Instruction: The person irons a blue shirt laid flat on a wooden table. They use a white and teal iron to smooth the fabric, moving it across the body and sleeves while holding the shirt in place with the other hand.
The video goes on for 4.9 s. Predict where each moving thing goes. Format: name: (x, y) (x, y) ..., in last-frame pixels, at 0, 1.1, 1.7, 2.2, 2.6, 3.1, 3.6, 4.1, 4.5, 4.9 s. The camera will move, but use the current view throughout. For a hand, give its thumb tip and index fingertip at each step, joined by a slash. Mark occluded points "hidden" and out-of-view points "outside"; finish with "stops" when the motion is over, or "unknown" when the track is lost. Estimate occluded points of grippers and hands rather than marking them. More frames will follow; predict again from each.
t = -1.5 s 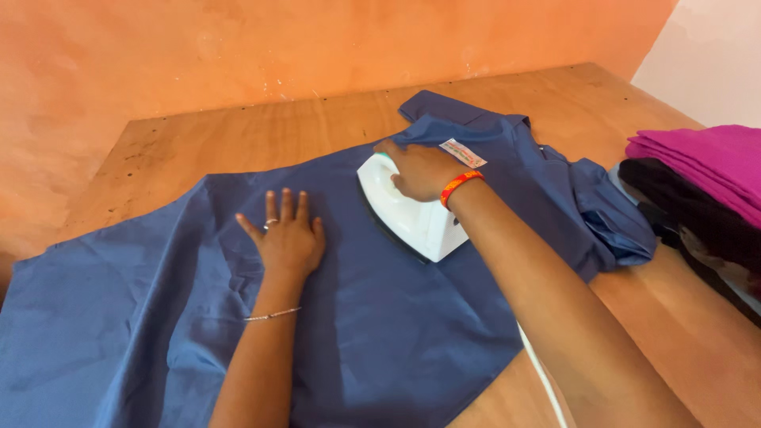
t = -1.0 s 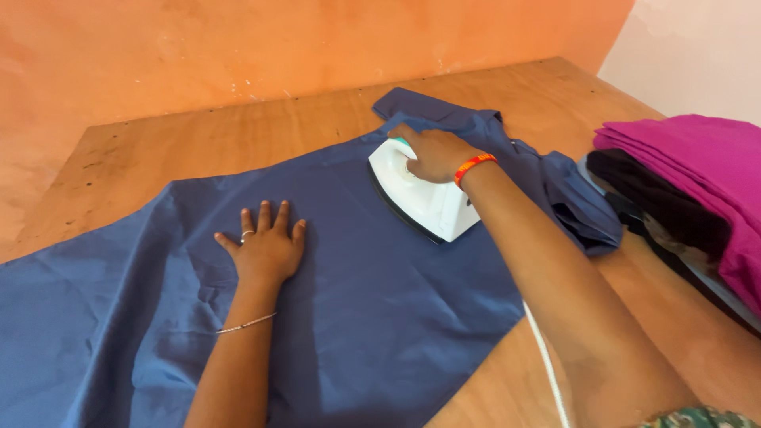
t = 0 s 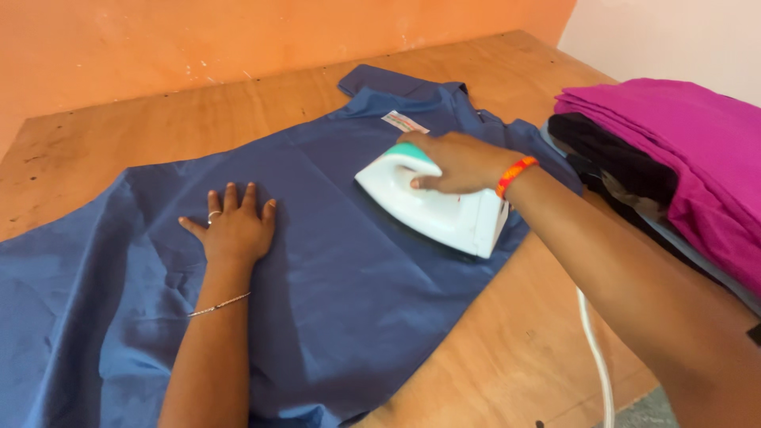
white and teal iron: (435, 203) (381, 174) (422, 178) (429, 161) (441, 214) (442, 246) (413, 281) (421, 272) (426, 252) (402, 265)
left hand: (271, 204)/(249, 185) (273, 206)/(251, 186) (274, 207)/(253, 188) (274, 207)/(253, 186) (284, 208)/(264, 178) (350, 319)/(313, 259) (230, 402)/(174, 323) (21, 343)/(3, 312) outside/(0, 341) (89, 291)/(58, 254)
right hand: (414, 189)/(398, 145) (362, 149)/(360, 109) (402, 155)/(403, 115) (411, 135)/(416, 95) (417, 199)/(407, 158) (421, 244)/(416, 222) (403, 269)/(395, 250) (411, 258)/(406, 241) (413, 242)/(408, 226) (393, 255)/(385, 233)

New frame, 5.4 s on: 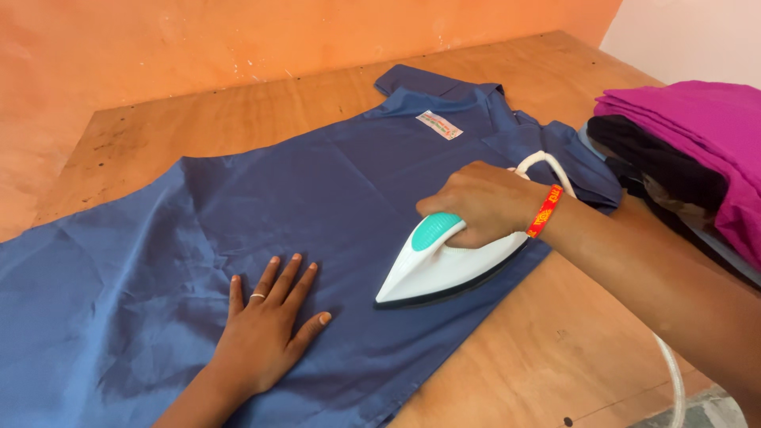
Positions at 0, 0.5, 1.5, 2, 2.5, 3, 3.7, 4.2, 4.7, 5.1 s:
white and teal iron: (453, 257) (444, 294) (427, 177) (423, 143) (413, 207) (414, 177) (404, 209) (366, 170) (397, 202) (436, 203)
left hand: (325, 316)/(311, 259) (321, 319)/(310, 262) (382, 379)/(395, 364) (380, 389)/(397, 366) (355, 383)/(368, 314) (344, 232)/(309, 199) (345, 237)/(307, 198) (346, 237)/(300, 198) stops
right hand: (439, 243)/(443, 226) (445, 280)/(441, 261) (410, 156)/(416, 139) (409, 116)/(419, 106) (399, 186)/(400, 168) (397, 147)/(411, 133) (387, 181)/(397, 162) (346, 139)/(357, 126) (370, 178)/(388, 144) (397, 165)/(408, 137)

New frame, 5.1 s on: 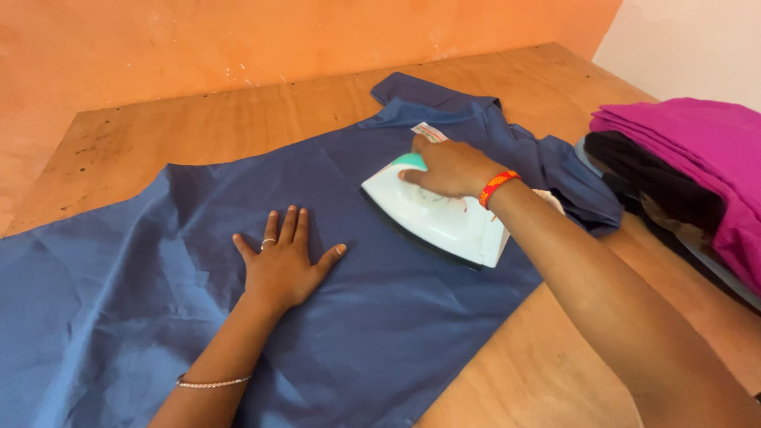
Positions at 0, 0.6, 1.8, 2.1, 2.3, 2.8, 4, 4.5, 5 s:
white and teal iron: (438, 215) (445, 175) (462, 205) (466, 217) (470, 250) (423, 211) (460, 213) (478, 179) (493, 194)
blue shirt: (312, 250) (312, 250) (326, 243) (318, 247) (319, 246) (307, 236) stops
left hand: (343, 248)/(299, 208) (345, 246)/(302, 208) (333, 252)/(292, 211) (324, 255)/(286, 213) (308, 261)/(275, 215) (276, 264)/(255, 213) (361, 246)/(327, 208) (359, 246)/(325, 208) (354, 249)/(325, 209)
right hand: (399, 177)/(411, 148) (423, 128)/(438, 104) (437, 158)/(428, 134) (443, 170)/(434, 143) (433, 200)/(425, 157) (396, 161)/(397, 128) (438, 158)/(447, 126) (462, 132)/(464, 110) (473, 145)/(477, 115)

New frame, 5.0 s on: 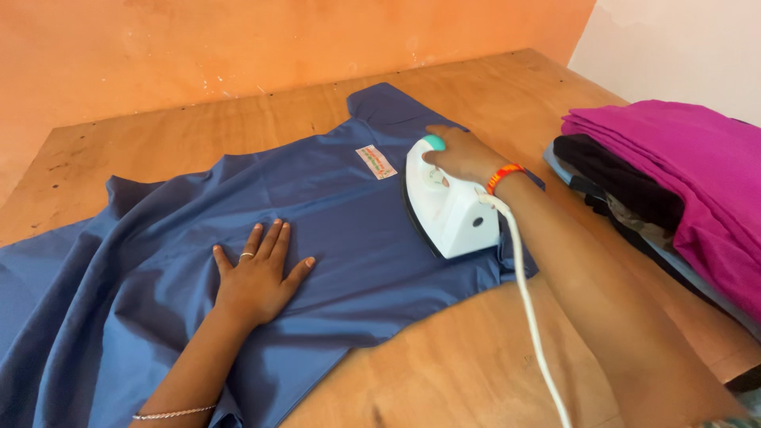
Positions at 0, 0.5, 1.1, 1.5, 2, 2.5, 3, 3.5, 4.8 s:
white and teal iron: (448, 203) (441, 195) (423, 195) (432, 206) (430, 204) (454, 226) (513, 286) (558, 323) (514, 358)
blue shirt: (266, 250) (267, 244) (263, 240) (262, 241) (271, 251) (273, 244) (292, 252) (276, 257) (276, 257)
left hand: (310, 264)/(282, 224) (294, 261)/(272, 217) (265, 265)/(258, 221) (321, 248)/(299, 243) (530, 366)/(531, 338) (392, 287)/(369, 236) (362, 268)/(354, 230) (411, 241)/(414, 216) outside
right hand: (425, 156)/(430, 127) (418, 147)/(424, 122) (400, 148)/(406, 122) (402, 163)/(398, 137) (404, 159)/(404, 133) (429, 186)/(421, 158) (485, 241)/(470, 197) (551, 300)/(510, 249) (461, 352)/(470, 312)

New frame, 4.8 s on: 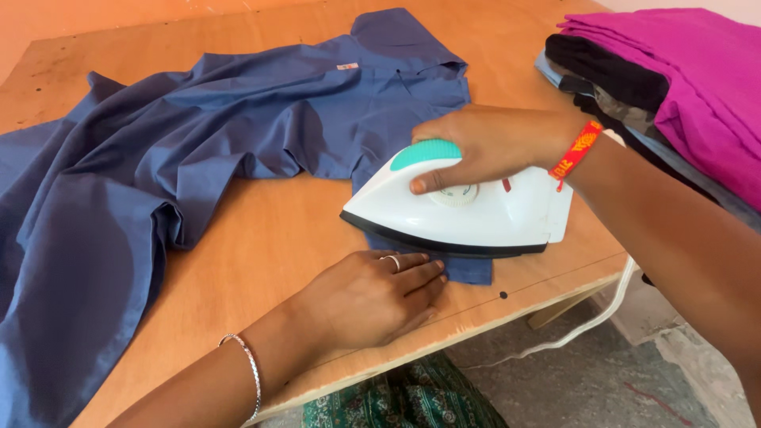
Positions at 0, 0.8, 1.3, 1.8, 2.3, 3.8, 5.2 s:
white and teal iron: (458, 204) (451, 192) (456, 214) (472, 227) (465, 217) (481, 153) (430, 120)
left hand: (432, 309)/(431, 280) (427, 306)/(422, 278) (422, 307)/(416, 286) (406, 309)/(415, 291) (400, 312)/(417, 286) (435, 346)/(452, 276) (426, 325)/(443, 263)
right hand: (410, 194)/(424, 173) (397, 178)/(420, 157) (408, 209)/(419, 188) (435, 228)/(448, 208) (422, 217)/(438, 191) (437, 124)/(453, 99) (390, 84)/(416, 81)

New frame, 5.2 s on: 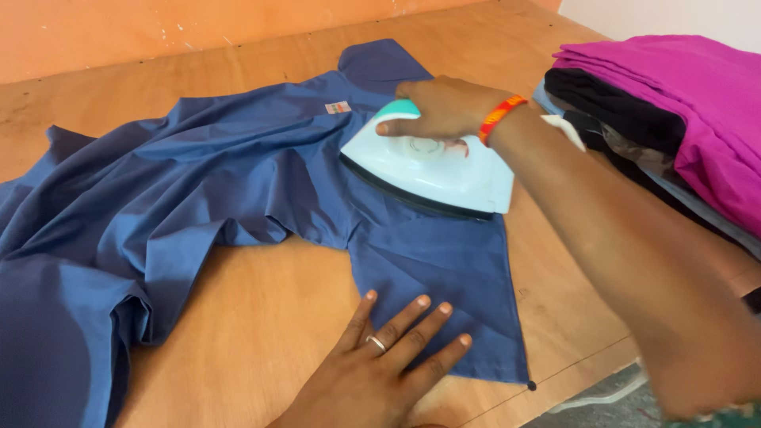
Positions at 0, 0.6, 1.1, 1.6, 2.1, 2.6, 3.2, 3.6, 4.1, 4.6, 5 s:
white and teal iron: (430, 165) (440, 157) (443, 157) (436, 148) (468, 155) (491, 146) (507, 154) (498, 155) (492, 144) (485, 139) (485, 147)
blue shirt: (221, 190) (221, 190) (221, 190) (221, 190) (221, 190) (226, 200) (234, 197) (236, 183) (248, 177) (246, 200) (246, 200)
left hand: (440, 415)/(455, 338) (440, 407)/(452, 346) (454, 226)/(406, 168) (452, 223)/(402, 175) (466, 246)/(417, 195) (478, 255)/(428, 202) (440, 179)/(411, 188) (407, 107)/(394, 99) (395, 104)/(376, 86) (371, 243)/(358, 189) (493, 328)/(493, 258)
right hand: (385, 131)/(412, 122) (394, 116)/(424, 89) (411, 110)/(426, 87) (405, 97)/(419, 69) (437, 100)/(453, 77) (466, 94)/(483, 73) (474, 102)/(491, 87) (472, 103)/(491, 91) (466, 89)/(483, 83) (462, 85)/(480, 74) (455, 115)/(475, 88)

